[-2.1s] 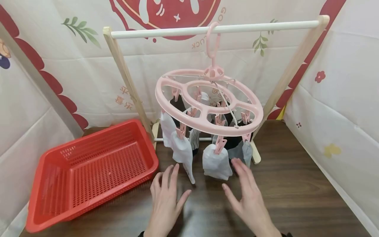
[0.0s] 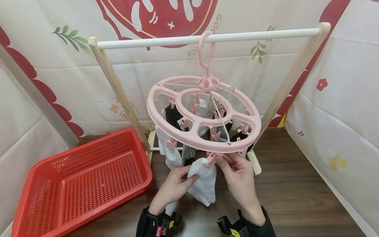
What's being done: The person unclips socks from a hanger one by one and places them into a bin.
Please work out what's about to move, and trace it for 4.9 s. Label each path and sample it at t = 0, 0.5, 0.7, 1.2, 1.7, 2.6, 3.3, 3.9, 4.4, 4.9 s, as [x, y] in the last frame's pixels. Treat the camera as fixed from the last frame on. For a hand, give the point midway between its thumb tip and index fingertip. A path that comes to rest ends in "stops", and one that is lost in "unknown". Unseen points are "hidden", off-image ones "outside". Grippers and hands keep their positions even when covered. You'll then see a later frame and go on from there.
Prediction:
plain white sock: [203, 181] [198, 185] [196, 186] [193, 185] [187, 185] [166, 183] [145, 172] [126, 167] [113, 153] [110, 170]
left hand: [206, 175] [201, 179] [200, 180] [196, 179] [191, 179] [169, 176] [148, 162] [127, 151] [114, 144] [111, 144]
right hand: [222, 153] [224, 152] [225, 152] [224, 152] [221, 156] [228, 159] [227, 160] [228, 161] [231, 160] [233, 159]

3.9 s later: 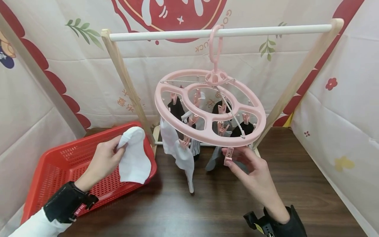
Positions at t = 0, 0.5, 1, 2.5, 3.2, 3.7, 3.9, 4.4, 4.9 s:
plain white sock: [134, 157] [121, 143] [120, 160] stops
left hand: [134, 143] [121, 137] [118, 136] [154, 159] [157, 165] [162, 168] [163, 168] [166, 173] [169, 175]
right hand: [233, 156] [236, 156] [238, 155] [245, 149] [239, 157] [224, 171] [213, 175] [197, 164] [188, 146]

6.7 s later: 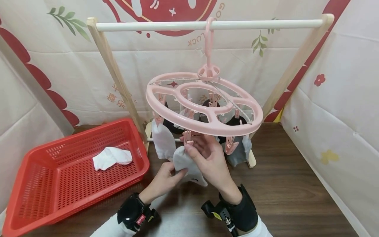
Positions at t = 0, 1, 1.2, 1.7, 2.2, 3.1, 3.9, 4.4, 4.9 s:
white sock with black logo: [187, 165] [199, 173] [200, 177] [199, 178] [194, 176] [170, 173] [164, 186] [155, 176] [140, 163]
left hand: [194, 169] [202, 179] [201, 182] [201, 182] [196, 179] [171, 176] [161, 169] [152, 162] [137, 150]
right hand: [193, 139] [208, 142] [212, 140] [217, 141] [224, 141] [236, 137] [213, 158] [211, 172] [215, 178]

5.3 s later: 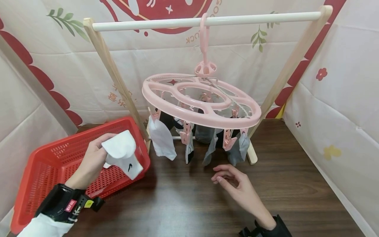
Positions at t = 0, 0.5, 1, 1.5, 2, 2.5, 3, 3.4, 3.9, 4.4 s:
white sock with black logo: [123, 153] [118, 150] [121, 154] [111, 158] stops
left hand: [128, 139] [119, 137] [122, 148] [121, 143] [124, 142] [129, 147] [139, 155] [148, 164] [154, 173] [159, 179]
right hand: [222, 173] [230, 177] [241, 172] [244, 173] [250, 172] [267, 153] [259, 127] [249, 125] [249, 130] [245, 139]

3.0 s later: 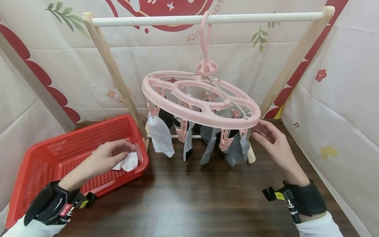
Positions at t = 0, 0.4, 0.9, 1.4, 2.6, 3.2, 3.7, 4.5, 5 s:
gray sock: [238, 150] [238, 150] [238, 150] [238, 150] [201, 172] [195, 174] [196, 178] [160, 168] [128, 157]
pink round clip hanger: [201, 97] [202, 97] [200, 98] [198, 98] stops
left hand: [138, 153] [147, 163] [154, 172] [158, 178] [200, 172] [204, 170] [203, 173] [165, 163] [131, 144]
right hand: [258, 127] [249, 125] [249, 129] [245, 139] [214, 151] [199, 145] [203, 143] [212, 145] [215, 146]

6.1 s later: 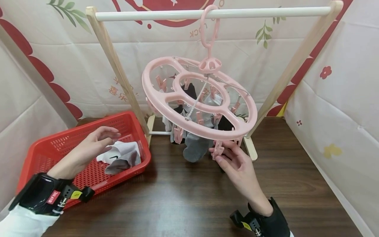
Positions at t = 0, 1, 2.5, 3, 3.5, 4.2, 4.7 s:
left hand: [123, 136] [139, 147] [146, 156] [152, 136] [189, 130] [200, 141] [187, 138]
right hand: [223, 150] [255, 154] [257, 126] [248, 131] [236, 138] [218, 140] [265, 110]

